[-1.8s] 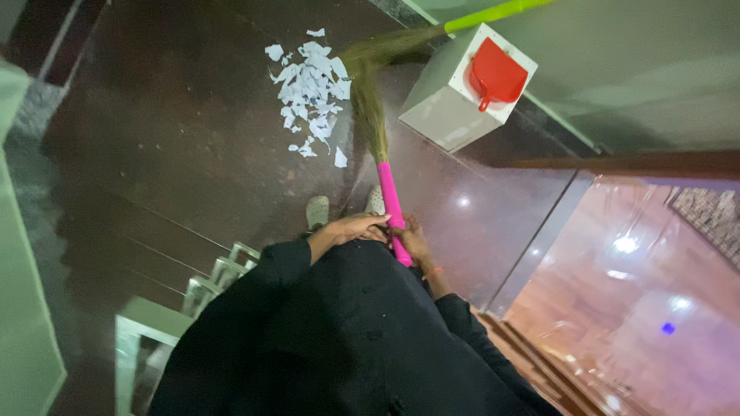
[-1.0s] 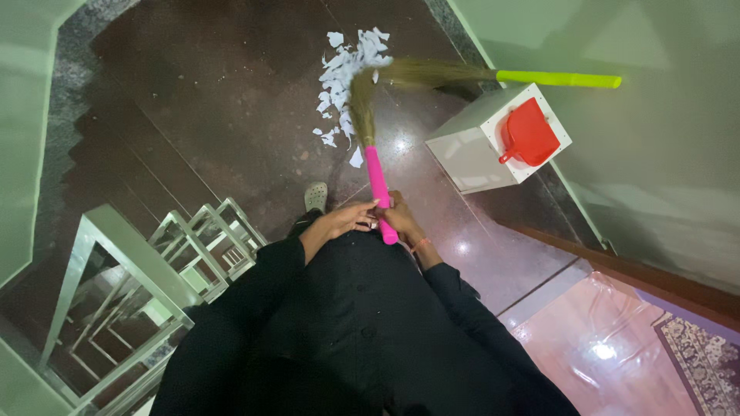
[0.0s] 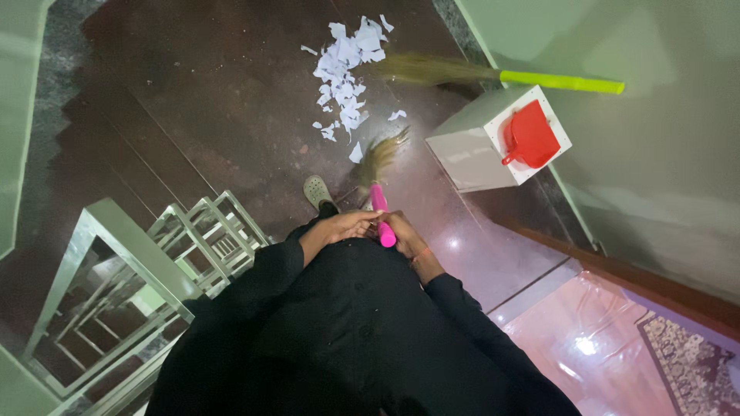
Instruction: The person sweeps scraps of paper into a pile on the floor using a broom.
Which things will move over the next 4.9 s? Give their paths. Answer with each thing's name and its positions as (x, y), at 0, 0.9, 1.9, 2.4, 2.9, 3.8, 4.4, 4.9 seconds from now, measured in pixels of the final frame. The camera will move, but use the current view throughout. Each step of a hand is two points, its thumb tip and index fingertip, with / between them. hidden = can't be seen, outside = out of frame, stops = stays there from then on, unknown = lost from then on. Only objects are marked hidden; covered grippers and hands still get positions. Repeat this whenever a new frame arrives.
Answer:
grass broom with pink handle: (377, 187) (368, 142) (315, 137) (318, 134) (309, 157) (344, 154) (356, 212) (384, 158)
pile of white paper scraps: (347, 69) (326, 58) (320, 44) (317, 36) (331, 42) stops
left hand: (377, 212)/(382, 229) (372, 199)/(382, 215) (335, 182)/(339, 190) (351, 192)/(357, 200) (357, 179)/(368, 184) (385, 149)/(397, 147) (389, 188)/(395, 184) (407, 157)/(416, 155)
right hand: (380, 218)/(376, 221) (375, 211)/(383, 195) (329, 191)/(329, 184) (328, 208)/(344, 182) (350, 194)/(349, 179) (397, 168)/(394, 167) (404, 205)/(403, 205) (406, 156)/(405, 167)

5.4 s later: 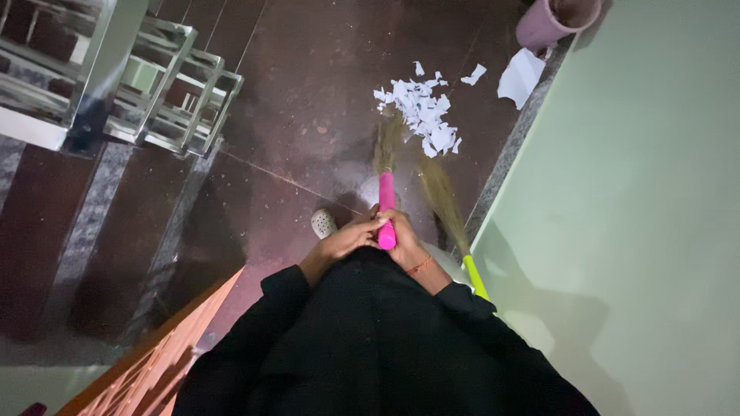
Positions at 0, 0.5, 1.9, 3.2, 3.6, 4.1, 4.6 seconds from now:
grass broom with pink handle: (386, 177) (340, 176) (360, 154) (330, 181) (342, 165) (336, 135) (291, 164)
left hand: (380, 220)/(390, 215) (367, 207)/(368, 217) (389, 190)/(392, 189) (369, 187)/(378, 187) (373, 178)/(384, 185) (368, 174)/(378, 180) (335, 171)/(345, 178)
right hand: (380, 213)/(376, 211) (363, 207)/(354, 209) (378, 185)/(371, 185) (364, 200)/(361, 197) (363, 189)/(359, 197) (361, 190)/(363, 178) (324, 187)/(321, 191)

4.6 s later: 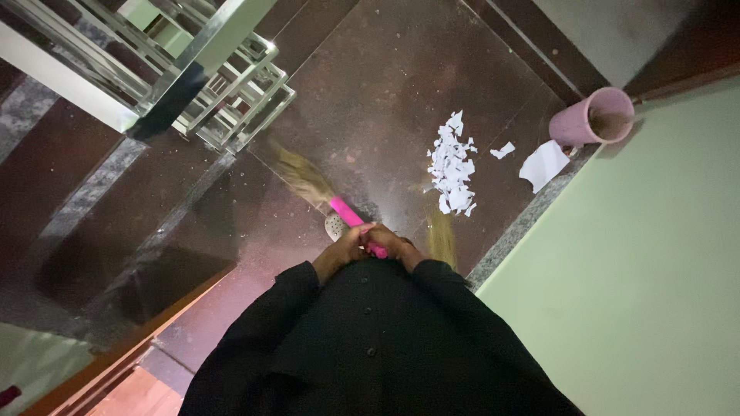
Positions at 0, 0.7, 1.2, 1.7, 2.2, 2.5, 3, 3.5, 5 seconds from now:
grass broom with pink handle: (334, 202) (389, 167) (323, 186) (403, 141) (367, 113) (373, 126) (437, 96) (372, 58) outside
left hand: (374, 221)/(380, 230) (382, 221)/(387, 230) (365, 213)/(374, 218) (390, 174)/(391, 187) (394, 154)/(401, 163) (404, 142)/(408, 153) (417, 132)/(423, 145) (391, 100)/(396, 109) (369, 50)/(366, 63)
right hand: (359, 233)/(355, 236) (378, 225)/(383, 219) (353, 219)/(348, 223) (385, 177)/(377, 184) (388, 159)/(388, 157) (388, 151)/(385, 156) (410, 139)/(419, 140) (383, 105)/(386, 105) (353, 45)/(351, 51)

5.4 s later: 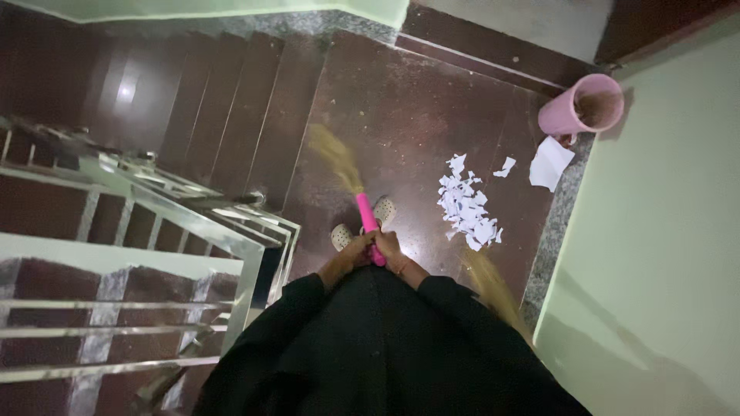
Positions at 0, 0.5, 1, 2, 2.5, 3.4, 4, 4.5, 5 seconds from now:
grass broom with pink handle: (361, 195) (410, 178) (345, 167) (405, 109) (367, 104) (352, 41) (400, 60) (405, 83) (423, 151)
left hand: (378, 228)/(382, 237) (386, 219)/(392, 234) (377, 204)/(384, 221) (401, 176)/(406, 195) (391, 138)/(390, 160) (373, 90)/(373, 106) (382, 82)/(387, 97) (400, 126)/(400, 142) (399, 175)/(393, 190)
right hand: (372, 229)/(368, 238) (385, 221)/(399, 219) (371, 201)/(368, 202) (395, 178)/(407, 170) (377, 140)/(372, 144) (363, 97)/(365, 97) (373, 84)/(370, 88) (383, 129)/(391, 130) (387, 174)/(386, 176)

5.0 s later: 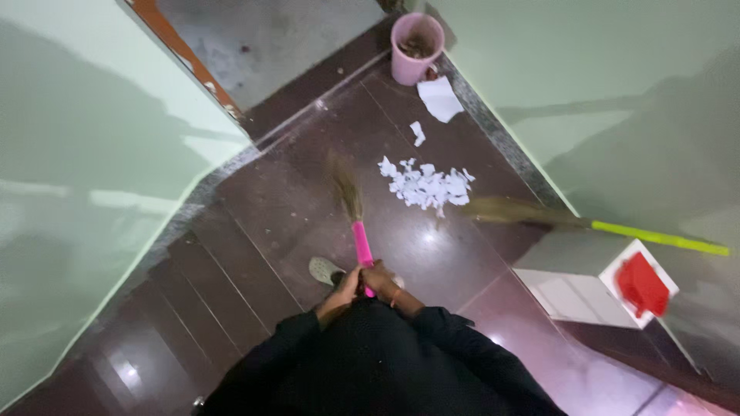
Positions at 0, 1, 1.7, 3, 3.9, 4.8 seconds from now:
grass broom with pink handle: (358, 225) (467, 278) (440, 265) (434, 266) (473, 259) (526, 266)
pile of white paper scraps: (427, 186) (427, 186) (458, 189) (451, 182) (467, 183) (488, 195)
left hand: (364, 258)/(371, 269) (443, 306)/(430, 314) (432, 320)/(431, 334) (431, 323)/(418, 337) (476, 298)/(466, 317) (501, 307)/(494, 321)
right hand: (356, 268)/(357, 268) (430, 302)/(420, 302) (424, 322)/(416, 318) (429, 334)/(422, 333) (455, 299)/(455, 304) (492, 301)/(492, 304)

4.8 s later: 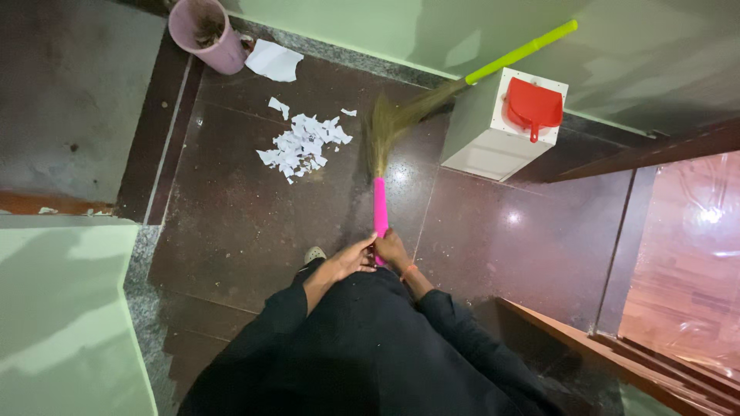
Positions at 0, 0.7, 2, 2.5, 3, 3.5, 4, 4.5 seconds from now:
grass broom with pink handle: (379, 181) (375, 194) (384, 136) (359, 143) (343, 116) (340, 121) (349, 93) (378, 95)
pile of white paper scraps: (302, 144) (310, 141) (294, 132) (294, 132) (294, 132) (286, 121) (265, 120) (270, 104)
left hand: (372, 236)/(383, 248) (402, 251)/(401, 274) (398, 180)/(401, 197) (384, 167)/(383, 192) (367, 155)/(369, 175) (362, 132)/(379, 160) (394, 111)/(410, 131) (400, 115)/(408, 136)
right hand: (373, 231)/(380, 231) (399, 262)/(396, 257) (391, 199)/(392, 198) (376, 186)/(379, 194) (368, 165)/(370, 173) (370, 155)/(375, 160) (406, 110)/(409, 115) (402, 133)/(406, 136)

